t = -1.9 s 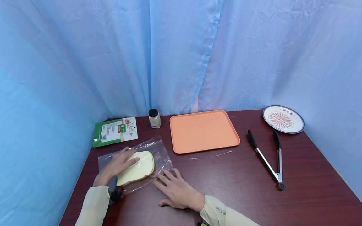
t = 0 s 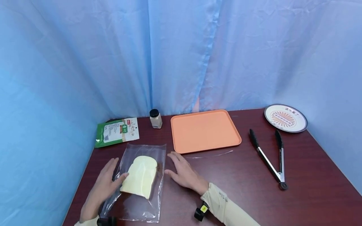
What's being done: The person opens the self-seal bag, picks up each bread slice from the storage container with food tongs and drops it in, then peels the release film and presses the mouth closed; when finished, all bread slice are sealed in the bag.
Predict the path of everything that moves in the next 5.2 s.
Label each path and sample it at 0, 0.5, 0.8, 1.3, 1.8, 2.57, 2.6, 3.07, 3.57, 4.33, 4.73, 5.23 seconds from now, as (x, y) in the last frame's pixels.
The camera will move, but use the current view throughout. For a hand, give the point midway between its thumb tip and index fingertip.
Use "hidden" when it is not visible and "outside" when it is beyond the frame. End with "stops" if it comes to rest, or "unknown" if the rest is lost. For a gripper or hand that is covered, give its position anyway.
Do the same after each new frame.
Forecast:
clear self-seal bag with bread slices: (140, 178) (140, 178) (140, 177) (140, 177) (138, 170) (138, 167) (138, 165) (141, 164) (139, 165) (142, 215) (149, 195) (151, 191)
left hand: (127, 164) (124, 154) (127, 155) (128, 159) (123, 153) (114, 164) (114, 164) (116, 162) (111, 168) unknown
right hand: (170, 161) (173, 156) (170, 156) (164, 160) (162, 151) (161, 151) (162, 151) (166, 149) (166, 153) (178, 193) (175, 166) (175, 163)

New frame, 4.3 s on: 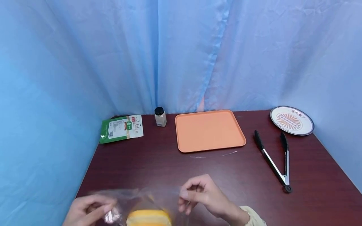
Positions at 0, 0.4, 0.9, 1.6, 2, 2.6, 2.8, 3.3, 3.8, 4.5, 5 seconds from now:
clear self-seal bag with bread slices: (147, 212) (152, 192) (154, 188) stops
right hand: (183, 192) (179, 164) (179, 161) (175, 153) (177, 152) (177, 151) (176, 151) (177, 153) stops

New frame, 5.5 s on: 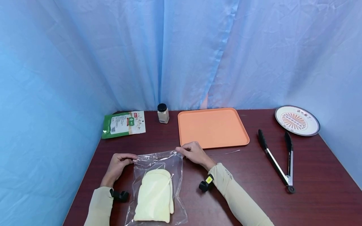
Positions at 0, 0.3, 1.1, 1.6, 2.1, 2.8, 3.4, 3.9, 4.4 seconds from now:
right hand: (181, 151) (180, 151) (179, 152) (180, 152) (182, 150) (182, 149) (183, 149) (167, 145) (146, 152)

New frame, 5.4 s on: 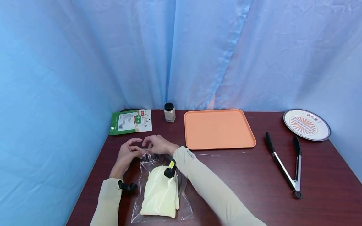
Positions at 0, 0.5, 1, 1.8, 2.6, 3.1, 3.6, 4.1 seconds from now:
clear self-seal bag with bread slices: (162, 183) (162, 182) (161, 182) (161, 181) (158, 170) (156, 164) stops
left hand: (147, 145) (146, 145) (145, 145) (143, 146) (142, 136) (144, 133) (143, 133) (136, 132)
right hand: (149, 149) (156, 149) (165, 149) (175, 146) (179, 137) (181, 134) (182, 131) (200, 131)

